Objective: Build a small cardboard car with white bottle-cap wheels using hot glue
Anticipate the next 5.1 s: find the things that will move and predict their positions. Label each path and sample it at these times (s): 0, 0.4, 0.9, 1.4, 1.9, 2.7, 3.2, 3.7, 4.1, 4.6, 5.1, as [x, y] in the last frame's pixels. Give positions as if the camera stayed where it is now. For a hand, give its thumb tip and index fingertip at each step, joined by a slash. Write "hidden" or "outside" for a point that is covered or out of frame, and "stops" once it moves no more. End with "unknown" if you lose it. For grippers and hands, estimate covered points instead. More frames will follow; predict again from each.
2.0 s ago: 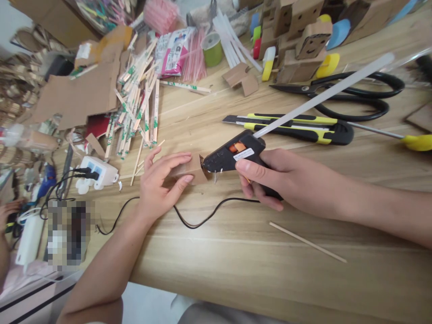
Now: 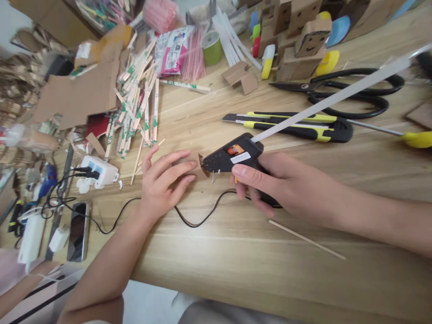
black hot glue gun: [240, 156] [240, 156] [240, 155] [242, 150] [239, 152] [237, 154] [240, 150] [236, 145] stops
right hand: [215, 169]/[239, 190] [216, 169]/[239, 191] [216, 170]/[241, 193] [216, 164]/[247, 188] [216, 164]/[238, 190] [214, 166]/[235, 188] [213, 163]/[243, 182] [212, 154]/[231, 173] [210, 155]/[231, 175] [208, 158]/[235, 176] [210, 154]/[227, 175]

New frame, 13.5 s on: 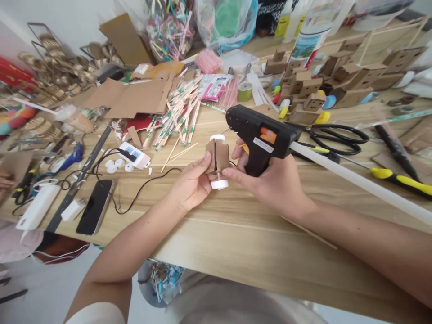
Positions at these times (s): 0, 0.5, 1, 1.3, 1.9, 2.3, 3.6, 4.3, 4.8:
black hot glue gun: [262, 139] [260, 153] [245, 157] [239, 154] [240, 155] hidden [235, 182] [237, 181] [239, 181]
small cardboard car with white bottle-cap wheels: [218, 160] [203, 147] stops
left hand: [219, 146]/[224, 154] [193, 138]/[204, 135] [194, 141]/[201, 135] [196, 139]/[203, 134] [196, 139]/[205, 136] [196, 138]/[203, 134] [200, 139]/[208, 142] stops
right hand: [218, 168]/[233, 158] [245, 164]/[243, 181] [230, 168]/[242, 187] [222, 163]/[242, 186] [225, 169]/[246, 186] unknown

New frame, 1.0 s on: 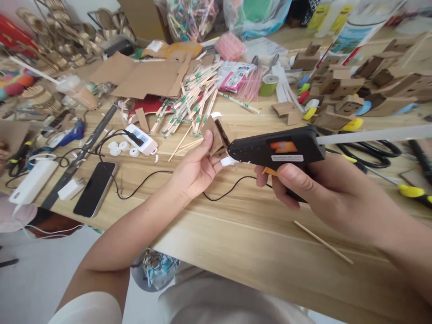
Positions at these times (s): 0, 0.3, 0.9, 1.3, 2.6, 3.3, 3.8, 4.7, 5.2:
black hot glue gun: [284, 154] [278, 150] [276, 152] hidden [259, 181] [261, 181] [264, 181] [286, 178] [291, 174]
left hand: [210, 131]/[220, 125] [214, 129]/[221, 125] [214, 129]/[223, 126] [214, 127]/[221, 125] [221, 129]/[227, 133] [224, 130]/[228, 138] [223, 128]/[229, 136] [222, 130]/[227, 134] [221, 127]/[227, 129]
right hand: [277, 165]/[264, 188] [270, 158]/[266, 187] [265, 165]/[269, 187] unknown

